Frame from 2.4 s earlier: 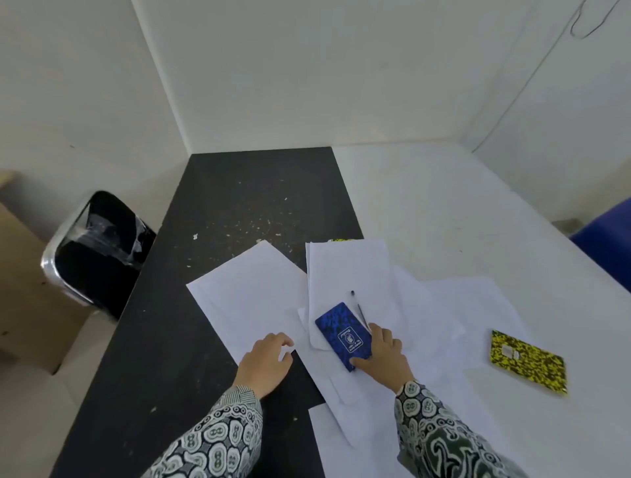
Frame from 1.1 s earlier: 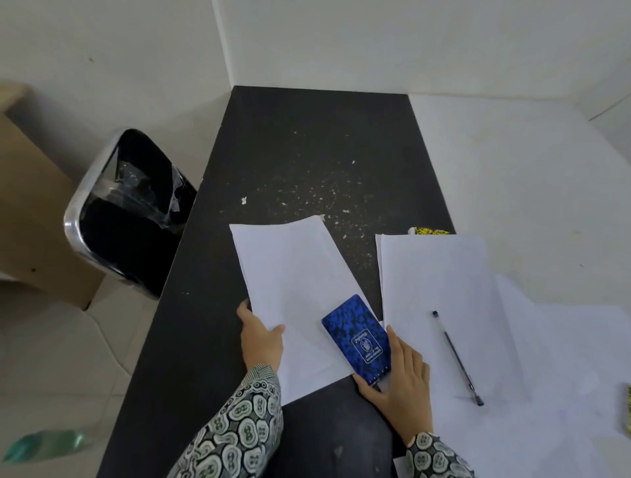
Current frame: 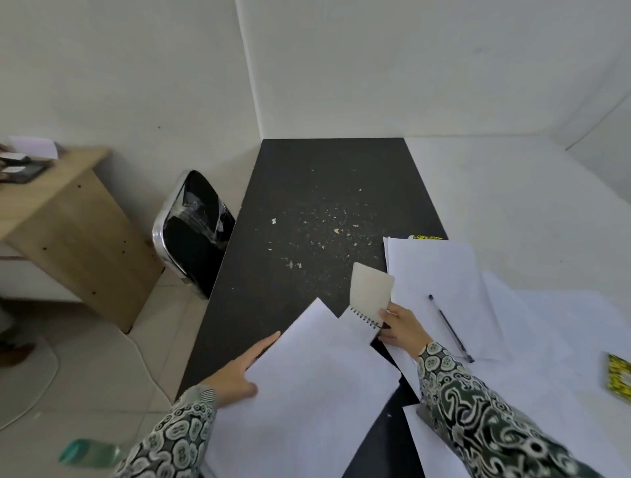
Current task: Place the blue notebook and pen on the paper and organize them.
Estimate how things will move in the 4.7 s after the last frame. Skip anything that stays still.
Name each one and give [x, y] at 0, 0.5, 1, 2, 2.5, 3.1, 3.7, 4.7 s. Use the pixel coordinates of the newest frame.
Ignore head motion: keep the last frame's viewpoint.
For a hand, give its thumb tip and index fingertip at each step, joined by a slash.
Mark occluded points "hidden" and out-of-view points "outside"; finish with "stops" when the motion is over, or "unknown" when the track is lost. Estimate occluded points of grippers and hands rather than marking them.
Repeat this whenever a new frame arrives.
blue spiral notebook: [365, 306] [333, 355] [331, 364] [328, 364] [326, 354] [302, 358] [303, 400] [377, 410]
thin clear pen with black tips: [451, 328] [451, 328] [451, 328] [451, 328] [451, 328] [451, 328] [413, 338] hidden
stack of white paper: [301, 399] [322, 417] [325, 417] [325, 424] [329, 416] [338, 419] [347, 452] [437, 466]
left hand: [258, 392]/[285, 338] [284, 380]/[303, 347] [287, 381]/[303, 347] [290, 368]/[305, 342] [326, 342]/[317, 339] [300, 346]/[295, 341] [301, 386]/[296, 383] [380, 397]/[378, 394]
right hand: [380, 313]/[372, 307] [366, 341]/[358, 340] [352, 343]/[349, 337] [345, 345]/[344, 338] [384, 324]/[387, 313] [446, 346]/[433, 337] [440, 422]/[415, 380] [443, 408]/[425, 402]

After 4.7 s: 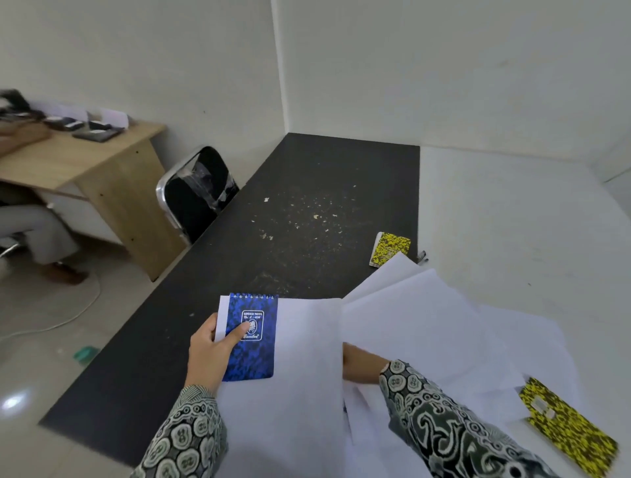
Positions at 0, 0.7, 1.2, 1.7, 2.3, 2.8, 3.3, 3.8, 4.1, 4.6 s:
blue spiral notebook: [250, 337] [275, 310] [254, 305] [214, 257] [247, 221] [309, 211] stops
thin clear pen with black tips: hidden [320, 289] [281, 313] [250, 261] [243, 239] [297, 221] [303, 219] [300, 225] [297, 220] [301, 225]
stack of white paper: [283, 394] [300, 365] [281, 361] [242, 305] [224, 261] [272, 221] stops
left hand: [250, 324]/[246, 319] [274, 296]/[266, 290] [246, 291]/[240, 283] [205, 243]/[202, 230] [254, 210]/[257, 199] [270, 234]/[278, 221] [277, 234]/[281, 223] [273, 224]/[274, 221] [267, 228]/[269, 227] [331, 289]/[334, 279]
right hand: [325, 365]/[316, 359] [321, 252]/[324, 244] [279, 287]/[281, 253] [241, 223]/[244, 201] [267, 211]/[266, 215] [324, 211]/[323, 218] [316, 225]/[327, 218] [317, 234]/[321, 232] [316, 234]/[320, 227] [417, 353]/[450, 376]

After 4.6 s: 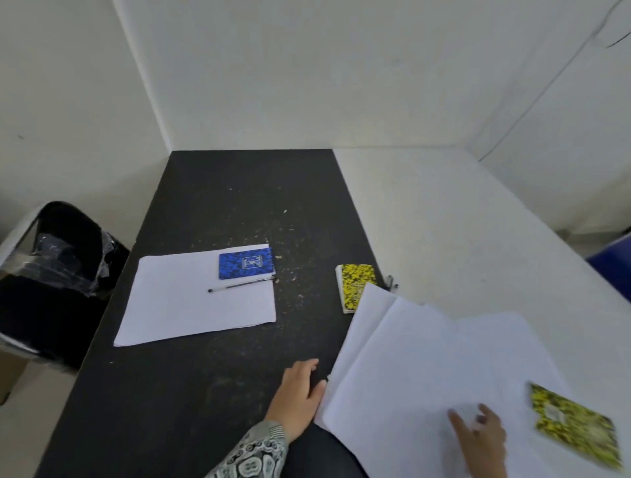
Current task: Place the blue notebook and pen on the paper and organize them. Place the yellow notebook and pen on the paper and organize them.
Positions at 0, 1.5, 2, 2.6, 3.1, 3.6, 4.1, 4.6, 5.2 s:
stack of white paper: [414, 389] [441, 367] [410, 408] [378, 448] [372, 446] [391, 365] [376, 367] [448, 448] outside
yellow patterned notebook: [575, 425] [581, 425] [578, 401] [517, 366] [512, 449] [578, 457] [578, 457] [538, 425] [509, 401]
left hand: [324, 376]/[318, 355] [440, 398]/[416, 368] [395, 417]/[373, 394] [342, 470]/[331, 438] [336, 474]/[325, 435] [360, 415]/[362, 387] [361, 426]/[337, 391] [421, 420]/[422, 404] [422, 471]/[425, 443]
right hand: [439, 411]/[473, 418] [574, 453]/[573, 396] [559, 423]/[574, 390] [513, 373]/[519, 362] [537, 456]/[508, 410] [491, 379]/[479, 360] [477, 409]/[470, 387] outside [537, 409]/[532, 402]

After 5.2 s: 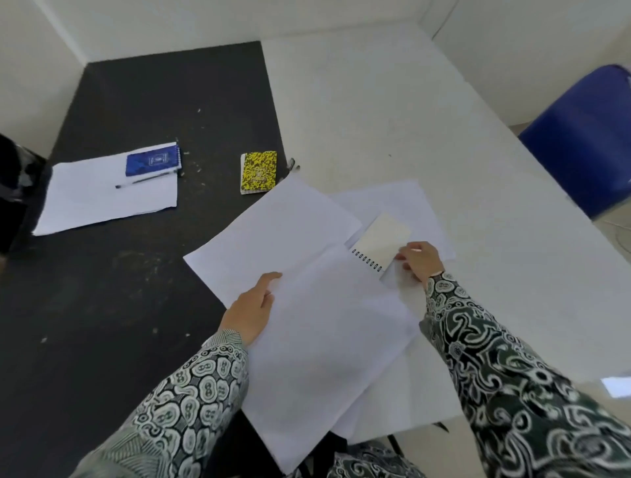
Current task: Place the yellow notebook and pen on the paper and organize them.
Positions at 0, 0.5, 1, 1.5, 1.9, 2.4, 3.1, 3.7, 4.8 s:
stack of white paper: [320, 350] [323, 360] [323, 359] [328, 358] [329, 354] [330, 347] [275, 279] [255, 260] [101, 332]
yellow patterned notebook: [376, 248] [368, 246] [366, 243] [357, 260] [340, 284] [344, 274] [258, 220] [216, 219] [35, 295]
pen with black clip: hidden hidden hidden hidden [285, 174] [285, 174] [285, 174] [286, 167] [184, 207]
left hand: [271, 294]/[282, 278] [271, 310]/[285, 294] [272, 315]/[288, 294] [275, 311]/[291, 291] [276, 308]/[293, 290] [283, 298]/[298, 282] [247, 201]/[251, 220] [206, 210]/[215, 219] [29, 281]/[42, 300]
right hand: [399, 252]/[404, 251] [377, 250]/[395, 248] [377, 255]/[383, 264] [374, 275]/[370, 268] [371, 286]/[363, 277] [357, 254]/[362, 247] [277, 175]/[276, 180] [281, 170]/[283, 164] [191, 220]/[185, 209]

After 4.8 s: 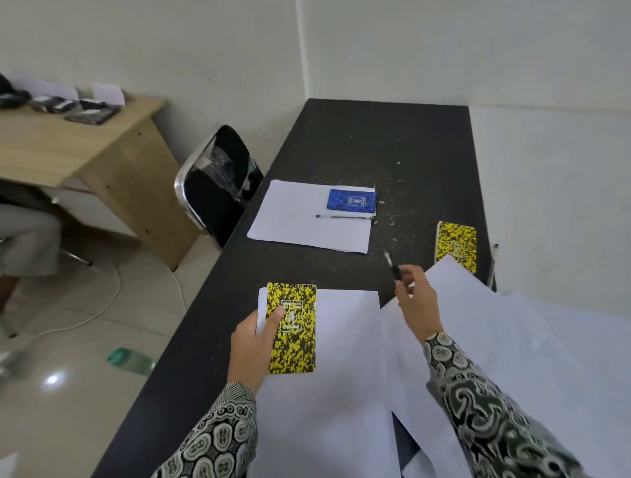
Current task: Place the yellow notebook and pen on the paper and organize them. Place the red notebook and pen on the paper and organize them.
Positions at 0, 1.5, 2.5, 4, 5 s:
stack of white paper: [323, 384] [247, 344] [276, 342] [258, 337] [258, 337]
yellow patterned notebook: [291, 328] [236, 278] [328, 319] [323, 321] [323, 321]
pen with black clip: [394, 269] [243, 309] [321, 339] [310, 340] [310, 340]
stack of white paper: [458, 335] [458, 335] [458, 335] [466, 361] [536, 341]
left hand: [280, 307]/[284, 328] [229, 256]/[236, 270] [347, 311]/[335, 306] [414, 354]/[406, 340] [510, 304]/[501, 293]
right hand: [399, 286]/[396, 272] [367, 272]/[359, 261] [359, 332]/[364, 331] [518, 388]/[538, 399] outside

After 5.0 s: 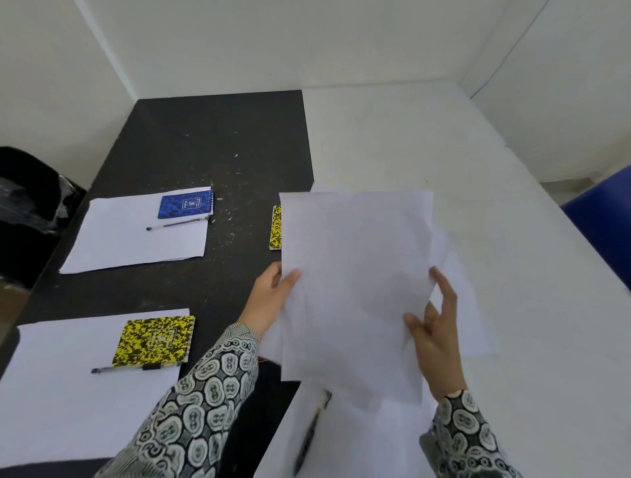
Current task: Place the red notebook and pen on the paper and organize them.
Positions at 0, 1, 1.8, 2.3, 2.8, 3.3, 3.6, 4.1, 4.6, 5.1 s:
stack of white paper: [355, 294] [364, 259] [420, 301] [364, 371] [332, 412] [325, 419] [322, 425] [284, 444] [273, 466] [253, 463]
red patterned notebook: [269, 325] [269, 325] [288, 331] [255, 345] [243, 345] [265, 361] [263, 368] [224, 392] [224, 404] [212, 411]
dark pen with clear cap: [312, 433] [312, 433] [312, 433] hidden hidden hidden hidden hidden [333, 329] [302, 300]
left hand: [299, 273]/[298, 264] [314, 282]/[304, 256] [306, 367]/[284, 308] [264, 325]/[248, 314] [255, 318]/[240, 365] [246, 366]/[234, 329] [246, 380]/[232, 349] [198, 412]/[203, 367] [184, 408]/[187, 383] [172, 422]/[168, 405]
right hand: [409, 318]/[427, 273] [387, 291]/[396, 285] [456, 337]/[451, 331] [400, 374]/[398, 372] [361, 383]/[363, 371] [344, 365]/[345, 371] [339, 365]/[334, 377] [328, 355]/[332, 381] [326, 330]/[345, 293] [266, 339]/[270, 321]

